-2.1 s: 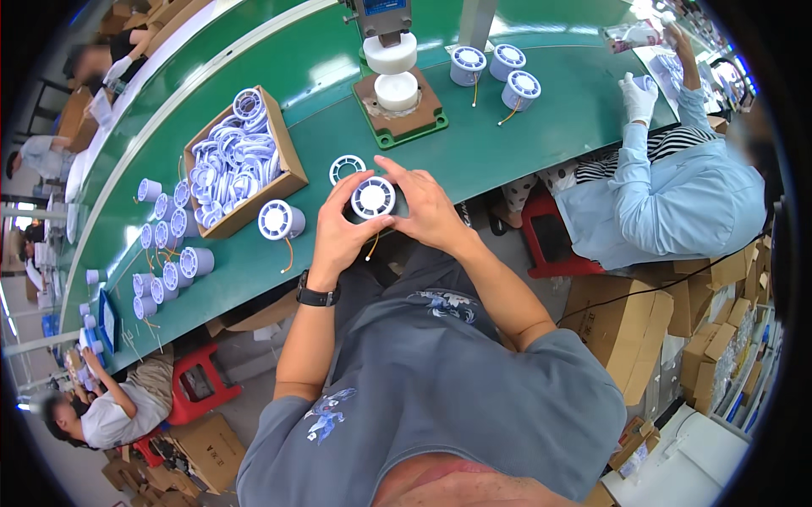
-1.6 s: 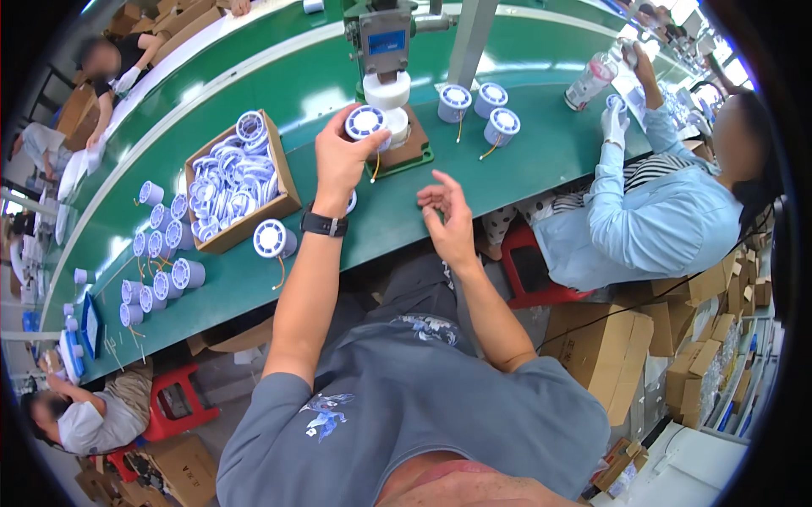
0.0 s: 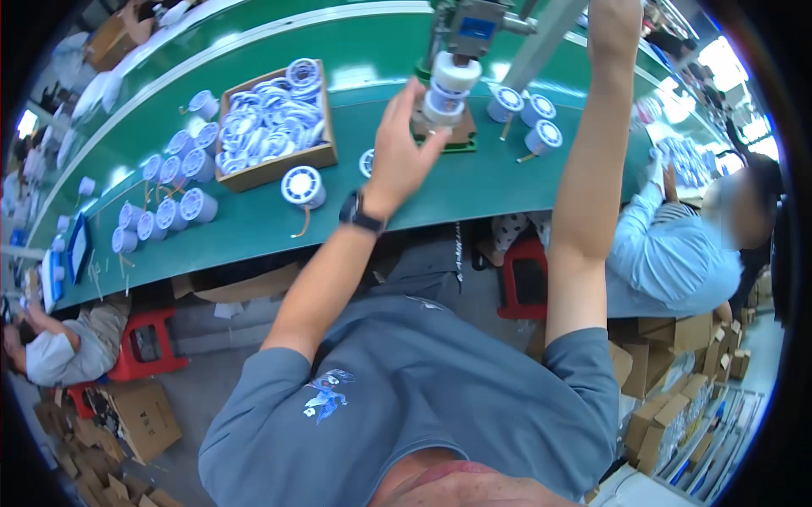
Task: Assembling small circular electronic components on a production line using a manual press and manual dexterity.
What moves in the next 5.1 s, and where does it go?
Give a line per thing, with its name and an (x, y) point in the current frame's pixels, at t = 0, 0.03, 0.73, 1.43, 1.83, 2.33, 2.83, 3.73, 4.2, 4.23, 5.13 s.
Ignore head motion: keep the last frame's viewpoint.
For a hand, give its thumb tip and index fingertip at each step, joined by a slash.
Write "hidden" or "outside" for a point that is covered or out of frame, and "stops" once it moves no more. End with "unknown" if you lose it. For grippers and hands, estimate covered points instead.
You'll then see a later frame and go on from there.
lavender cylindrical housing with wire: (444, 101) (444, 101) (488, 103) (570, 153) stops
lavender cylindrical housing with wire: (303, 188) (303, 188) (299, 192) (437, 96) (432, 99) (440, 95) (447, 99) (502, 138) stops
lavender cylindrical housing with wire: (203, 104) (203, 104) (203, 104) (203, 104) (203, 104) (203, 104) (203, 104) (299, 190) (304, 188) (309, 190) (335, 191)
lavender cylindrical housing with wire: (198, 205) (198, 205) (198, 205) (198, 205) (198, 205) (198, 205) (198, 205) (198, 205) (198, 205) (198, 205) (284, 221)
press lever with red knob: hidden hidden hidden hidden hidden (537, 68) (541, 21) outside stops
left hand: (438, 136)/(414, 91) (432, 151)/(407, 103) (318, 204)/(296, 169) (454, 104)/(441, 77) (445, 114)/(432, 89) (452, 108)/(438, 78) (298, 48)/(279, 47) (317, 172)/(291, 183) (332, 203)/(304, 179) (335, 201)/(305, 178) (292, 240)/(300, 217)
right hand: outside outside (465, 113)/(505, 83) (603, 61)/(637, 39) unknown

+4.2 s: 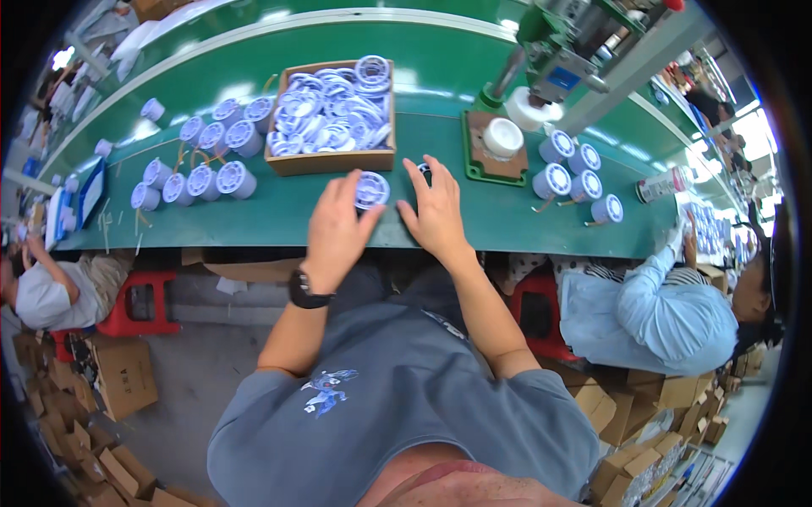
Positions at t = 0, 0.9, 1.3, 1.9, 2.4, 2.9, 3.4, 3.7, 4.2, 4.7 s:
lavender cylindrical housing with wire: (370, 191) (390, 199) stops
lavender cylindrical housing with wire: (236, 180) (330, 215) (328, 210) (343, 204) stops
small white round cap: hidden hidden hidden hidden hidden (309, 137) (343, 203) stops
small white round cap: hidden hidden hidden hidden hidden (440, 203) (440, 205) (417, 187) (391, 196) (395, 196)
left hand: (386, 208)/(360, 177) (332, 235)/(347, 214) (335, 234)/(345, 200) (338, 200)/(342, 163) (327, 142)/(331, 129) (311, 146)/(314, 126) (341, 210)/(340, 190) (343, 214)/(341, 191) (342, 216)/(341, 192) (331, 187)/(329, 161)
right hand: (412, 198)/(411, 170) (390, 220)/(388, 194) (365, 230)/(362, 225) (379, 207)/(371, 175) (344, 128)/(338, 125) (442, 211)/(431, 192) (443, 215)/(434, 195) (419, 200)/(419, 179) (396, 211)/(393, 198) (402, 208)/(400, 190)

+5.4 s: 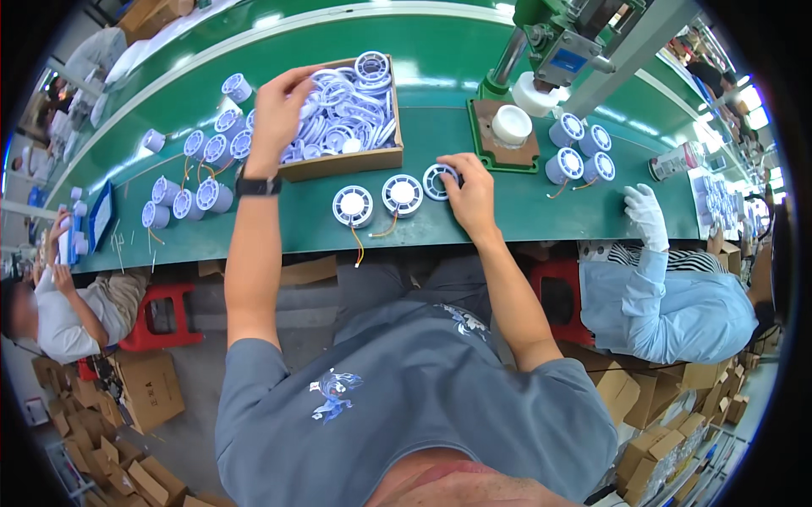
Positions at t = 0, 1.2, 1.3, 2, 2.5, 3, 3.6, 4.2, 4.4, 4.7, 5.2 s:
lavender cylindrical housing with wire: (402, 195) (402, 195) (402, 195) (402, 195) (402, 195) (400, 197) (399, 197) (425, 175) (484, 113) (508, 107) (509, 112)
lavender cylindrical housing with wire: (353, 205) (353, 205) (353, 205) (352, 208) (353, 208) (328, 202) (313, 197) stops
slotted plastic ring: (441, 181) (448, 193) (449, 193) (449, 193) (449, 193) (399, 191) (396, 192) hidden hidden hidden hidden
slotted plastic ring: hidden (329, 213) (344, 209) (352, 207) (353, 207) (328, 199) (307, 193) hidden hidden hidden hidden
left hand: (310, 81)/(318, 73) (336, 233)/(312, 183) (344, 231)/(324, 178) (352, 231)/(348, 181) (351, 230)/(350, 181) (347, 221)/(311, 166) (359, 237)/(335, 193) (446, 191)/(426, 147) (502, 135)/(485, 97) (521, 118)/(507, 89) (524, 125)/(512, 97)
right hand: (438, 179)/(438, 160) (444, 211)/(454, 183) (444, 210)/(455, 180) (447, 211)/(454, 182) (446, 212)/(454, 182) (400, 217)/(401, 169) (400, 219)/(396, 171) (489, 197)/(500, 166) (487, 197)/(491, 173) (583, 116)/(593, 102) unknown

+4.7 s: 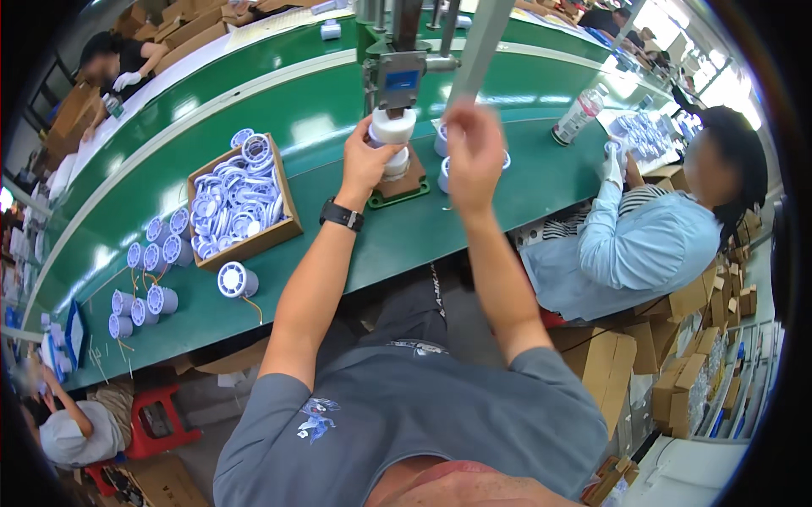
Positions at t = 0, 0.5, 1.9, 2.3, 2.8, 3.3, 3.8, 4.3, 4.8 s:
lavender cylindrical housing with wire: (388, 141) (391, 145) (392, 149) (381, 146) (367, 143) (481, 118) (479, 186) (477, 176) (477, 176)
lavender cylindrical housing with wire: (242, 138) (242, 138) hidden (304, 109) (316, 253) (313, 242) (325, 243) stops
left hand: (400, 147)/(382, 125) (406, 153)/(389, 129) (346, 112)/(339, 80) (303, 113)/(299, 96) (317, 258)/(319, 222) (306, 247)/(302, 220) (335, 253)/(322, 224) (347, 254)/(328, 228) (343, 257)/(328, 226)
right hand: (444, 123)/(448, 105) outside (525, 19)/outside (377, 153)/(409, 108) (375, 145)/(396, 94) (486, 120)/(499, 100) (475, 196)/(488, 179) (352, 268)/(354, 258) (365, 265)/(366, 258)

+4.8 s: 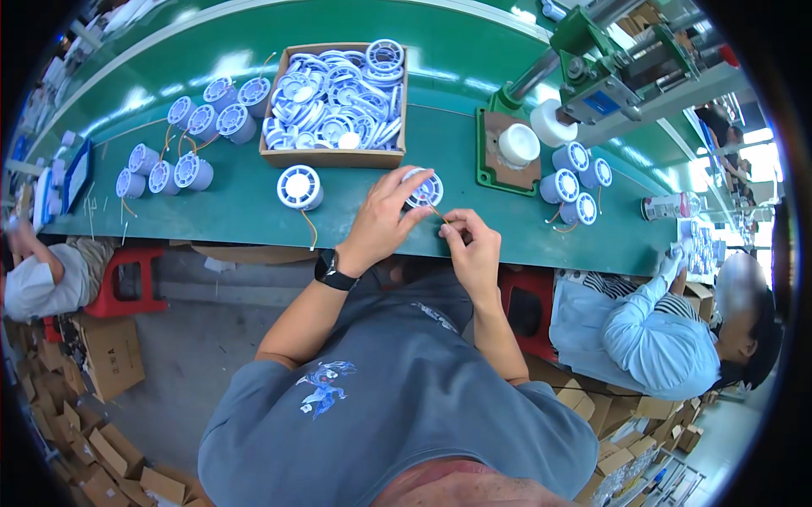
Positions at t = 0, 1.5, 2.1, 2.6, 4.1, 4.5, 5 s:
lavender cylindrical housing with wire: (299, 188) (505, 128) (519, 133) (518, 139) (532, 142) (537, 140) (604, 220)
lavender cylindrical housing with wire: (422, 189) (383, 187) stops
lavender cylindrical housing with wire: (194, 172) (194, 172) (194, 172) (194, 172) (194, 172) (186, 179) (279, 205)
press lever with red knob: (691, 74) hidden hidden (682, 116) (686, 76) stops
left hand: (427, 213)/(428, 175) (517, 147)/(503, 110) (524, 147)/(518, 106) (522, 161)/(506, 99) (311, 176)/(288, 144) (195, 170)/(180, 154) (275, 207)/(272, 172)
right hand: (440, 231)/(445, 224) (499, 230)/(511, 213) unknown

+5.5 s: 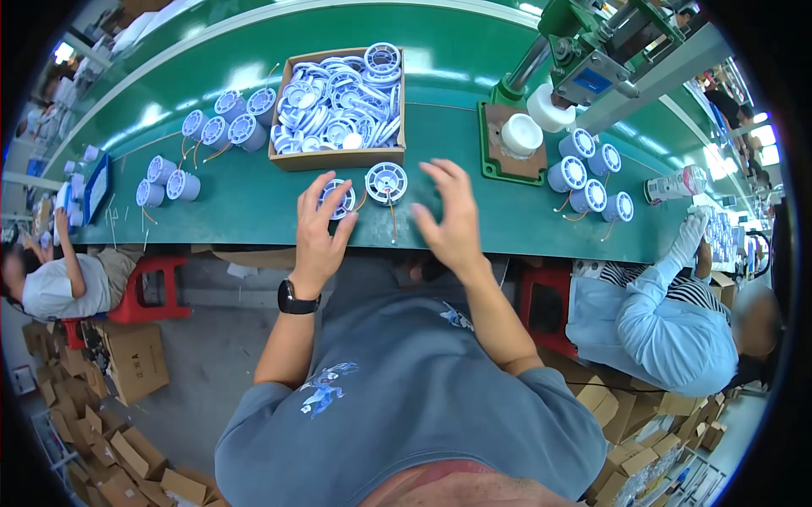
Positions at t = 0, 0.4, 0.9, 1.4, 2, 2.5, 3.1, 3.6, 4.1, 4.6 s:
lavender cylindrical housing with wire: (386, 183) (401, 185) (411, 183) stops
lavender cylindrical housing with wire: (336, 199) (335, 199) (362, 200) stops
small white round cap: hidden hidden hidden hidden (330, 213) (360, 197) stops
small white round cap: hidden hidden hidden hidden hidden (429, 145) (424, 178) (412, 180) stops
left hand: (352, 217)/(347, 187) (348, 217)/(347, 186) (344, 197)/(345, 156) (318, 114)/(322, 108) (332, 220)/(329, 212) (361, 209)/(358, 192) (359, 212)/(361, 195) unknown
right hand: (426, 205)/(430, 169) (418, 206)/(422, 176) (409, 202)/(407, 183) (359, 128)/(351, 128) (363, 140)/(348, 137) (435, 161)/(425, 132) (430, 193)/(426, 174) (417, 193)/(416, 180) (412, 193)/(411, 179) (408, 201)/(417, 177)

